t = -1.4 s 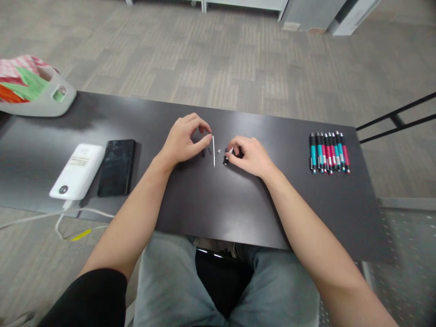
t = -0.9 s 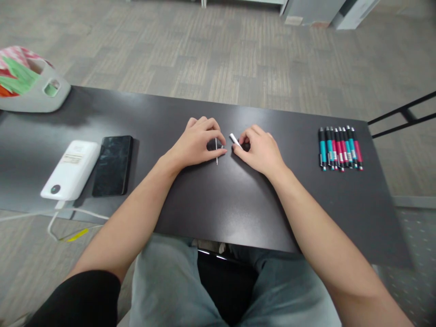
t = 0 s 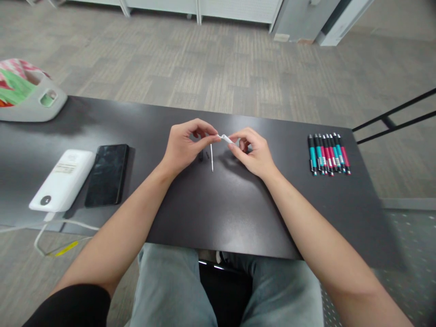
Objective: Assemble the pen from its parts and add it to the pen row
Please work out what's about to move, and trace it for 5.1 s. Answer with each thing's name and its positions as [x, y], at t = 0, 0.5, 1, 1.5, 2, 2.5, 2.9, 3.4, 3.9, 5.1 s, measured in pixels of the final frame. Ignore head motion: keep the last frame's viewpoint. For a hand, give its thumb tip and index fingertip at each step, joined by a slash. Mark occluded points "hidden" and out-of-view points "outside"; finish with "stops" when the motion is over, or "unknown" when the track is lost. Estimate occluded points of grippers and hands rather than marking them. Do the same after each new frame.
white pen barrel: [230, 142] [230, 145] [235, 135] [236, 134] [237, 134] [235, 139] [232, 144] [224, 142] [222, 145] [227, 141]
thin white ink refill: [212, 157] [212, 157] [212, 157] [218, 162] [212, 136] [204, 136] [204, 141] [211, 126] [211, 129] [222, 120]
left hand: [221, 136]/[213, 137] [230, 138]/[217, 141] [213, 145]/[205, 134] [221, 176]/[218, 147] [222, 137]/[221, 123] [214, 136]/[213, 135] [226, 146]/[215, 124] [218, 125]/[212, 126] [219, 126]/[211, 130] [213, 158]/[208, 153]
right hand: [224, 145]/[226, 143] [224, 147]/[225, 145] [229, 139]/[233, 136] [229, 139]/[234, 134] [231, 136]/[235, 133] [227, 140]/[230, 138] [224, 145]/[223, 143] [219, 146]/[220, 144] [215, 151]/[219, 147] [222, 144]/[225, 140]

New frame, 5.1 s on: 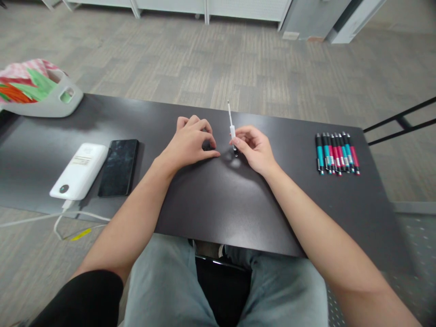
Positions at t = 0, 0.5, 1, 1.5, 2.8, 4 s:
thin white ink refill: [230, 115] [228, 117] [217, 126] [218, 127] [223, 123] [220, 121]
black pen grip section: [207, 150] [207, 150] [207, 150] [207, 150] [207, 150] [202, 106]
left hand: [219, 155]/[214, 149] [222, 120]/[210, 120] [214, 107]/[202, 109] [217, 110]/[204, 110] [222, 142]/[214, 125] [202, 100]/[196, 103]
right hand: [228, 140]/[231, 137] [225, 142]/[231, 138] [224, 145]/[227, 144] [224, 147]/[228, 144] [222, 148]/[229, 142] [227, 140]/[233, 140]

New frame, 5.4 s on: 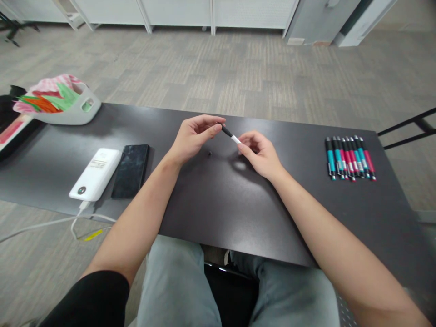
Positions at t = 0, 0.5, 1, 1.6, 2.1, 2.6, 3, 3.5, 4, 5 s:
black pen grip section: [227, 132] [230, 134] [232, 137] [232, 139] [232, 139] [232, 140] [232, 138] [232, 139] [232, 133] [229, 136]
small metal pen tip cone: [209, 154] [209, 154] [209, 154] [209, 154] [209, 154] [209, 154] [209, 154] [209, 154] [209, 154] [215, 128]
left hand: [228, 127]/[224, 122] [233, 132]/[223, 130] [232, 136]/[223, 135] [234, 138]/[226, 134] [235, 139]/[225, 136] [236, 139]/[226, 136] [235, 138]/[226, 134] [235, 139]/[226, 135] [228, 146]/[223, 136] [225, 134]/[213, 128]
right hand: [230, 147]/[238, 144] [235, 141]/[237, 150] [231, 148]/[238, 144] [234, 142]/[238, 151] [232, 146]/[236, 150] [231, 147]/[236, 148] [234, 141]/[236, 150] [233, 146]/[236, 150] [238, 140]/[237, 147] [231, 146]/[238, 145]

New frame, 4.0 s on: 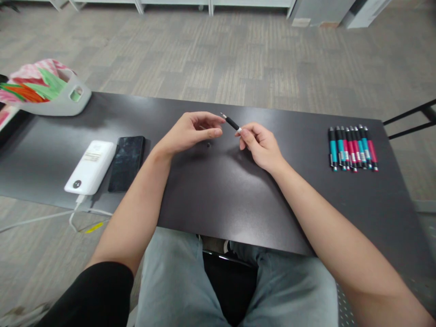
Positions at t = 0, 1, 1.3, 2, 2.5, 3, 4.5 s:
black pen grip section: [232, 123] [228, 126] [228, 127] [229, 129] [228, 130] [229, 130] [231, 134]
small metal pen tip cone: [208, 144] [213, 117] [213, 116] [220, 124] [220, 124] [221, 126] [225, 130]
left hand: [227, 136]/[221, 126] [223, 123]/[211, 118] [222, 122]/[210, 117] [228, 134]/[218, 124] [229, 133]/[219, 124] [230, 125]/[215, 128] [231, 131]/[221, 133]
right hand: [238, 130]/[236, 138] [230, 137]/[238, 136] [230, 138]/[238, 136] [228, 139]/[235, 141] [232, 134]/[235, 143] [227, 139]/[237, 139] [233, 135]/[237, 145]

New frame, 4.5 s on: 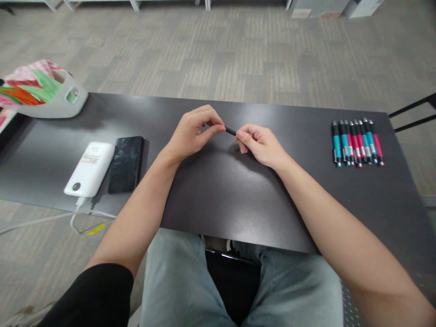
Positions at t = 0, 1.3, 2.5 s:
white pen barrel: [240, 136] [254, 138] [326, 140]
black pen grip section: [230, 131] [252, 154] [327, 123]
small metal pen tip cone: [223, 127] [251, 165] [327, 118]
right hand: [232, 133]/[236, 143] [252, 109]/[248, 112] [317, 127]/[325, 124]

